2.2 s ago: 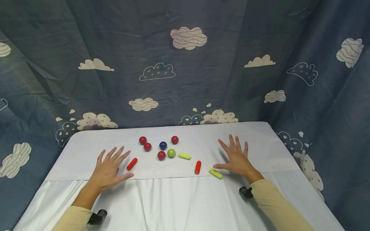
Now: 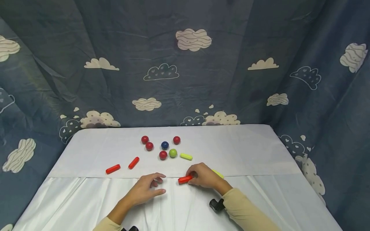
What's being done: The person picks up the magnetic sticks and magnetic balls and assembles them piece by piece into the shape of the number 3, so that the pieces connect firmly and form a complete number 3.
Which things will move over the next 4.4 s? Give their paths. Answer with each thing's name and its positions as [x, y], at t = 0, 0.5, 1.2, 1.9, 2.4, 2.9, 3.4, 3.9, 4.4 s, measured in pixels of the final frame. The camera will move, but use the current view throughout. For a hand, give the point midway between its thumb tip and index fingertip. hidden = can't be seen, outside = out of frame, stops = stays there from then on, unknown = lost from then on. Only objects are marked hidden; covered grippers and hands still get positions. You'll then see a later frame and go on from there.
red magnetic stick: [185, 180] [173, 186] [166, 186] stops
right hand: [193, 179] [181, 185] [174, 186] [175, 186] [175, 187] [176, 186] [181, 174] [187, 153] [185, 142]

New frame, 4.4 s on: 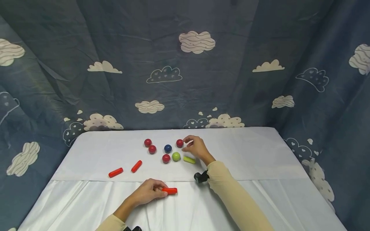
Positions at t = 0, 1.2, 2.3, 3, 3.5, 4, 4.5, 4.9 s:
red magnetic ball: [180, 143] [179, 143] [185, 140] [189, 154] [187, 171] [186, 185] [183, 189] [183, 190]
right hand: [188, 145] [184, 144] [190, 141] [193, 153] [191, 171] [190, 183] [188, 189] [188, 190]

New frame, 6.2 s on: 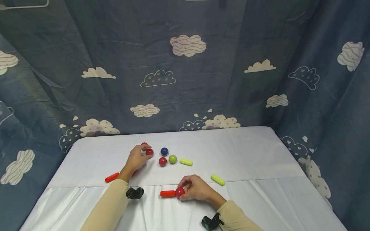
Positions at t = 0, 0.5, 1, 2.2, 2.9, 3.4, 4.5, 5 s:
red magnetic ball: [149, 152] [149, 155] [150, 156] [150, 183] [154, 193] stops
left hand: [157, 151] [159, 154] [158, 155] [159, 183] [163, 192] [164, 193] [167, 193] [175, 192]

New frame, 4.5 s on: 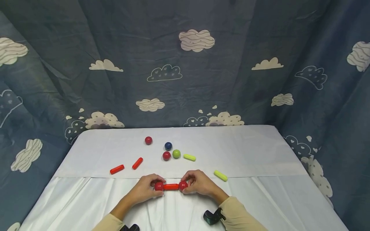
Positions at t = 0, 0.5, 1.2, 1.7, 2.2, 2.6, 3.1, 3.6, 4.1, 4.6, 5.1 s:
yellow-green magnetic stick: [190, 157] [190, 157] [190, 157] [190, 157] [187, 156] [188, 155] [189, 159] [187, 166] [183, 171] stops
left hand: [171, 186] [178, 185] stops
right hand: [188, 185] [188, 185] [190, 173] [193, 156] [192, 157] [192, 155] [193, 156] [191, 162] [186, 168] stops

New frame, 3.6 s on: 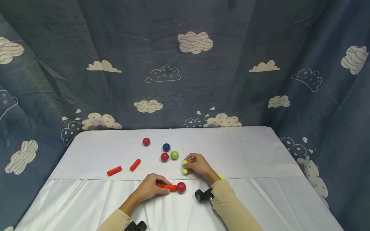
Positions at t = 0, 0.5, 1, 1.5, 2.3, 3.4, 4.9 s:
yellow-green magnetic stick: [185, 167] [181, 173] stops
right hand: [189, 163] [184, 169] [183, 171] [184, 169] [182, 153] [178, 156] [185, 156]

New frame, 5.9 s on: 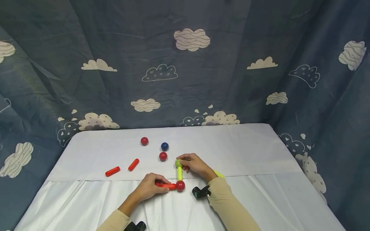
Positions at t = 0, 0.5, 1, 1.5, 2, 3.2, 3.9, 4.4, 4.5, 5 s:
yellow-green magnetic stick: [220, 175] [220, 175] [220, 175] [220, 175] [216, 175] [197, 160] [185, 154] [180, 153] stops
right hand: [183, 159] [182, 161] [200, 159] [216, 171] [217, 174] [200, 157] [189, 151] [184, 150] stops

